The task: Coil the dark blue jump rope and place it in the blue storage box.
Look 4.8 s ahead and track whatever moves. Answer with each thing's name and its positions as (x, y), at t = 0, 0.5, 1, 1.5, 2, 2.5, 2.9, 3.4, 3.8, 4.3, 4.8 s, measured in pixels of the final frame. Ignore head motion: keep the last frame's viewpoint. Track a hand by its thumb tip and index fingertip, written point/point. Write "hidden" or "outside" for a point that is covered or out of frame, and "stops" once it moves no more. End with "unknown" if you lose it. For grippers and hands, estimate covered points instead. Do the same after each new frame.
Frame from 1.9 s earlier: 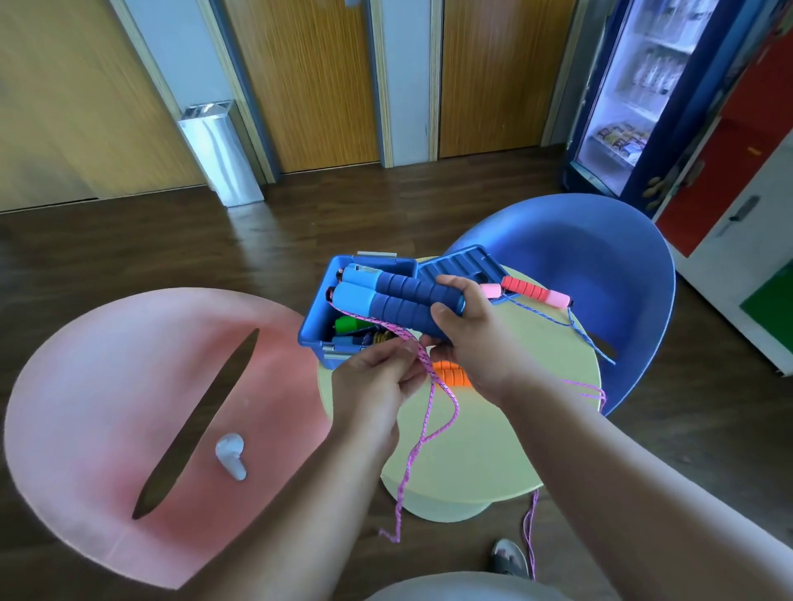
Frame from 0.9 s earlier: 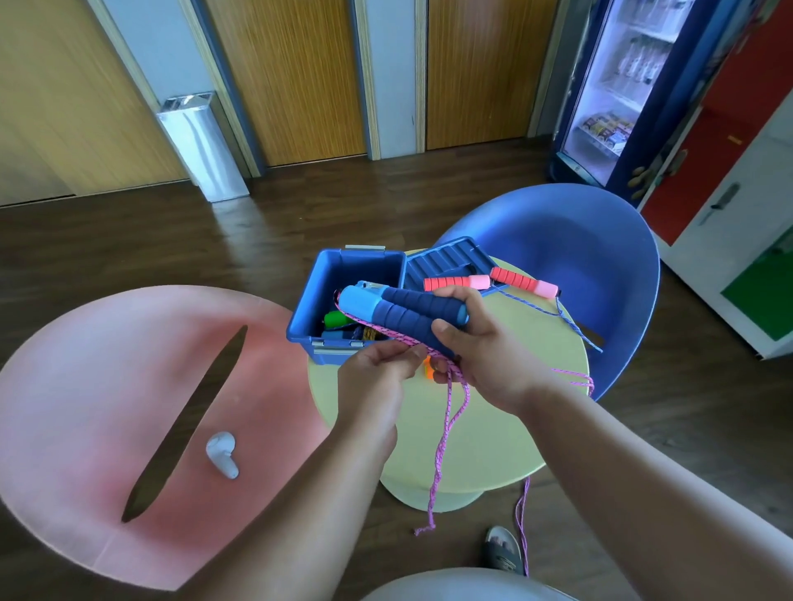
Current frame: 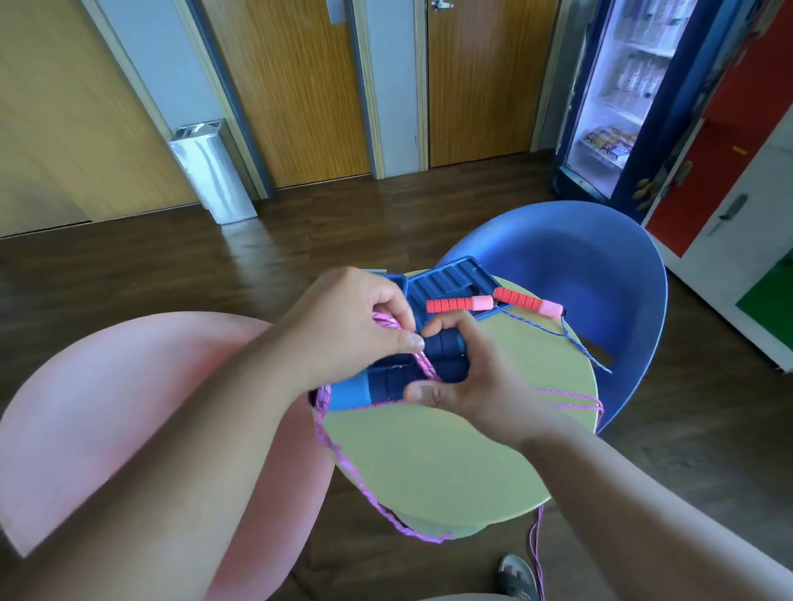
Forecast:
dark blue jump rope with pink cord: (396, 375) (406, 358) (428, 353) (427, 365) (439, 255) (420, 332) (436, 359) (450, 377) (441, 278) (432, 326) (442, 344)
left hand: (424, 342)/(408, 336) (434, 311)/(423, 306) (430, 316)/(432, 312) (408, 258)/(423, 256) (476, 337)/(489, 364) (436, 260)/(423, 283) (450, 275)/(421, 291) (432, 256)/(439, 261) (477, 332)/(482, 362) (441, 267)/(441, 289) (450, 280)/(430, 301)
right hand: (404, 388)/(424, 342) (439, 352)/(438, 336) (466, 332)/(454, 334) (477, 348)/(471, 343) (480, 260)/(475, 249) (437, 340)/(449, 317) (468, 342)/(456, 330) (489, 349)/(484, 344) (481, 273)/(472, 260) (444, 333)/(452, 309) (464, 344)/(459, 322)

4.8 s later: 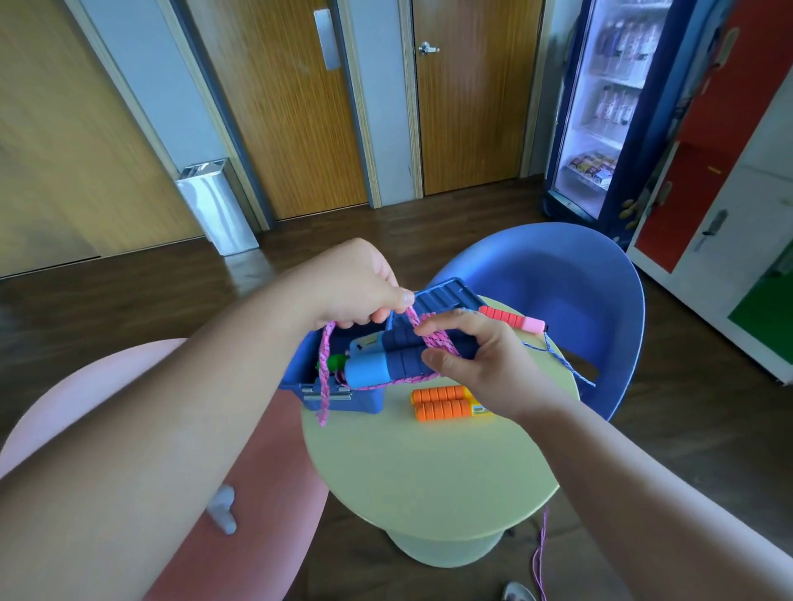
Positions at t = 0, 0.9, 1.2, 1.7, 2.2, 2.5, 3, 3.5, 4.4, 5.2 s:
dark blue jump rope with pink cord: (406, 354) (425, 297) (421, 338) (398, 358) (401, 392) (418, 370) (437, 330) (426, 370) (424, 368) (448, 352)
left hand: (412, 296)/(395, 315) (454, 349)/(468, 379) (412, 298)/(421, 320) (401, 282)/(405, 309) (417, 304)/(401, 322) (414, 333)/(406, 343) (455, 368)/(450, 409) (427, 319)/(429, 354) (439, 296)/(420, 337) (388, 326)/(389, 324)
right hand: (427, 354)/(420, 334) (455, 297)/(451, 286) (442, 328)/(433, 319) (416, 365)/(420, 342) (423, 381)/(415, 359) (452, 358)/(440, 340) (458, 331)/(456, 316) (413, 378)/(425, 344) (442, 369)/(445, 342) (471, 355)/(474, 328)

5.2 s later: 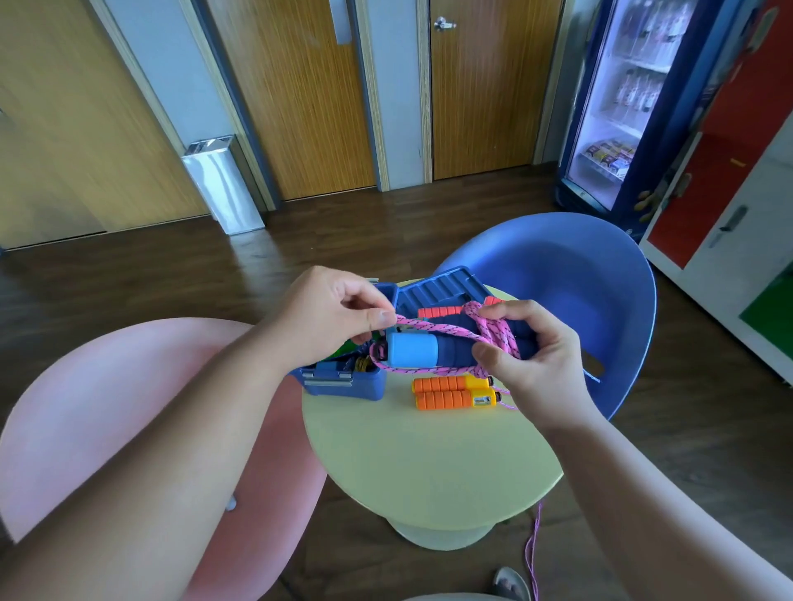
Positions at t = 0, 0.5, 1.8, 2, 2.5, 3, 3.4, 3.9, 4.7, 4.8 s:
dark blue jump rope with pink cord: (452, 346) (433, 299) (413, 309) (421, 304) (419, 299) (411, 298) (406, 297) (393, 307) (426, 342) (429, 354)
left hand: (391, 316)/(393, 315) (374, 327)/(380, 326) (375, 268)/(381, 299) (378, 266)/(377, 290) (384, 278)/(377, 274) (380, 284)/(374, 279) (368, 286)/(362, 284) (345, 296)/(343, 292) (387, 319)/(385, 314) (393, 328)/(394, 324)
right hand: (476, 350)/(481, 322) (458, 295)/(461, 278) (446, 274)/(446, 276) (465, 262)/(457, 273) (469, 262)/(459, 275) (491, 254)/(463, 261) (398, 346)/(392, 369) (409, 342)/(411, 358) (493, 301)/(456, 318) (483, 316)/(453, 334)

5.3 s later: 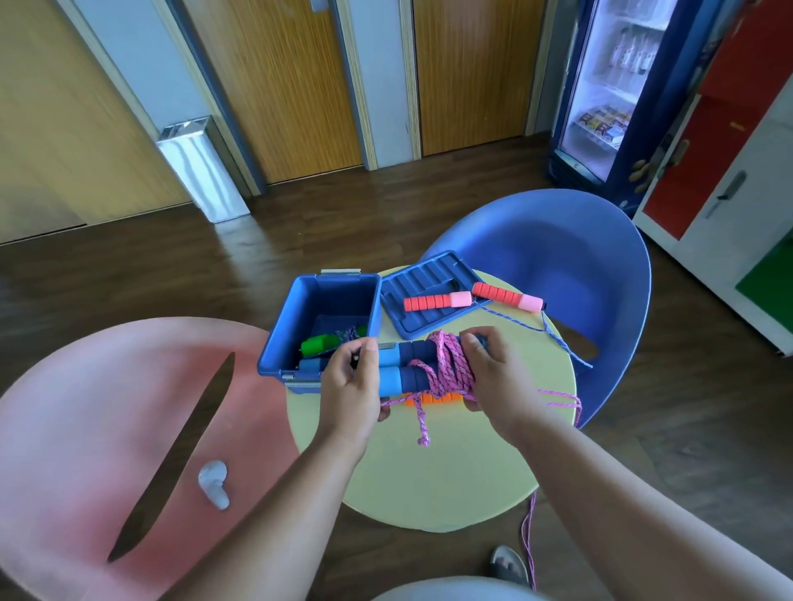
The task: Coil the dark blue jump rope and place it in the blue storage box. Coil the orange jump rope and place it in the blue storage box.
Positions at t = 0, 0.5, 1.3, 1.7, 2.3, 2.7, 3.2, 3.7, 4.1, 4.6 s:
dark blue jump rope with pink cord: (419, 368) (448, 359) (353, 292) (322, 290) (317, 311) (327, 318) (329, 321) (323, 318) (329, 322) (329, 322)
left hand: (367, 340)/(377, 344) (403, 337)/(411, 337) (287, 301)/(291, 294) (270, 329)/(271, 314) (267, 333)/(276, 316) (271, 335)/(276, 317) (272, 337)/(277, 317) (268, 334)/(277, 316) (267, 331)/(253, 310) (411, 400)/(405, 393)
right hand: (466, 337)/(457, 347) (457, 389)/(449, 336) (366, 317)/(359, 271) (335, 302)/(328, 274) (330, 314)/(329, 304) (352, 316)/(343, 309) (345, 320)/(336, 319) (345, 318)/(336, 320) (360, 306)/(349, 306) (457, 362)/(446, 356)

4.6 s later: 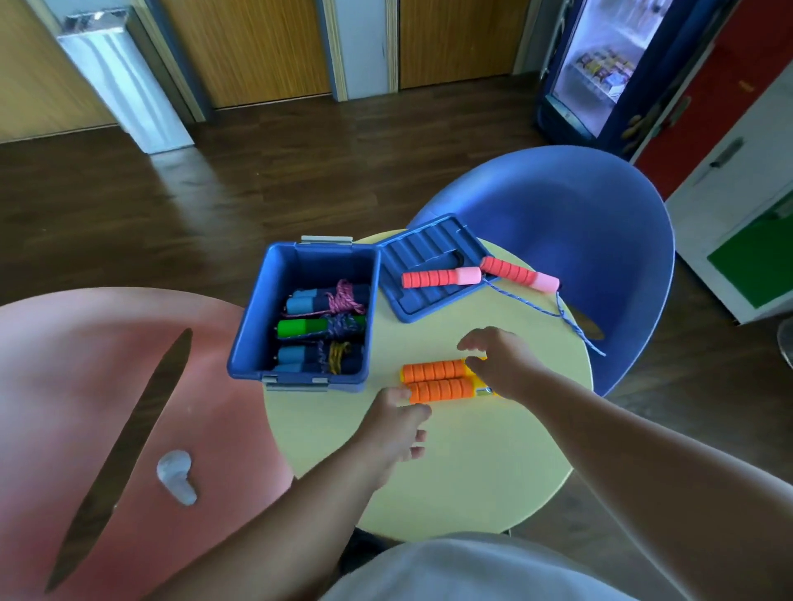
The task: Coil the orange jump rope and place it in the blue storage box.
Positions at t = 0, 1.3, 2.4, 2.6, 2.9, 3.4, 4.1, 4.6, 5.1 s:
orange jump rope with pink cord: (446, 380) (487, 321) (482, 376) (484, 371) (466, 378) (451, 387) (465, 294) (407, 288) (409, 281)
left hand: (427, 411)/(416, 398) (509, 373)/(515, 317) (433, 405)/(407, 346) (419, 396)/(390, 332) (376, 386)/(377, 345) (355, 386)/(366, 367) (366, 388)/(368, 368) (310, 373)/(299, 350) (356, 386)/(358, 363)
right hand: (475, 359)/(459, 349) (503, 387)/(533, 364) (555, 394)/(562, 362) (565, 407)/(583, 380) (543, 423)/(569, 373) (523, 444)/(537, 399) (537, 348)/(539, 310) (471, 338)/(467, 295) (471, 324)/(468, 284)

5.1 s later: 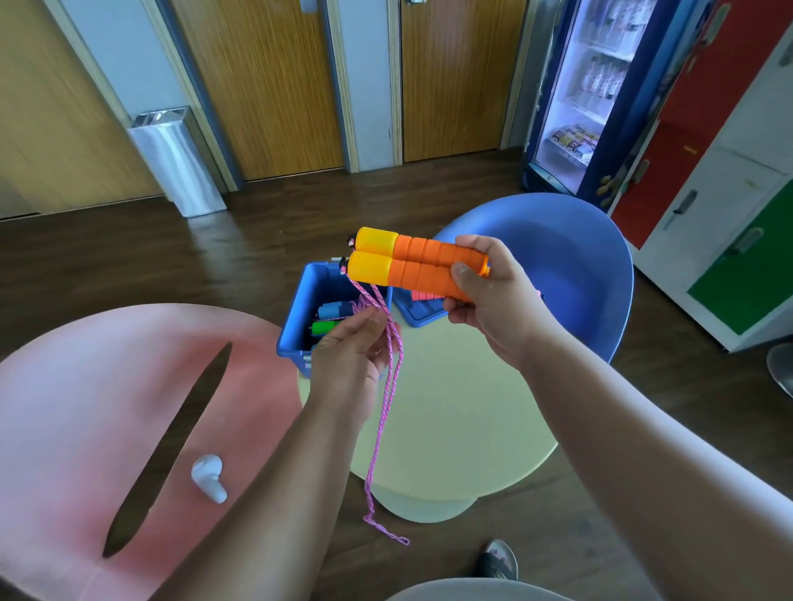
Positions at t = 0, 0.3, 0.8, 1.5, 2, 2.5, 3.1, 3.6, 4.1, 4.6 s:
orange jump rope with pink cord: (418, 264) (417, 279) (407, 301) (429, 290) (433, 338) (438, 334) (461, 299) (509, 302) (485, 312) (488, 367)
left hand: (384, 323)/(384, 314) (417, 335)/(419, 326) (415, 339)/(417, 335) (449, 338)/(461, 346) (424, 276)/(412, 289) (467, 260)/(445, 273) (427, 279)/(425, 281) (507, 291)/(504, 323) (526, 263)/(494, 288) (516, 317)/(483, 319)
right hand: (458, 268)/(455, 245) (455, 281)/(454, 261) (441, 310)/(441, 286) (458, 298)/(463, 279) (459, 323)/(462, 316) (482, 309)/(481, 284) (518, 328)/(524, 268) (503, 320)/(504, 287) (493, 324)/(512, 292) (508, 373)/(507, 352)

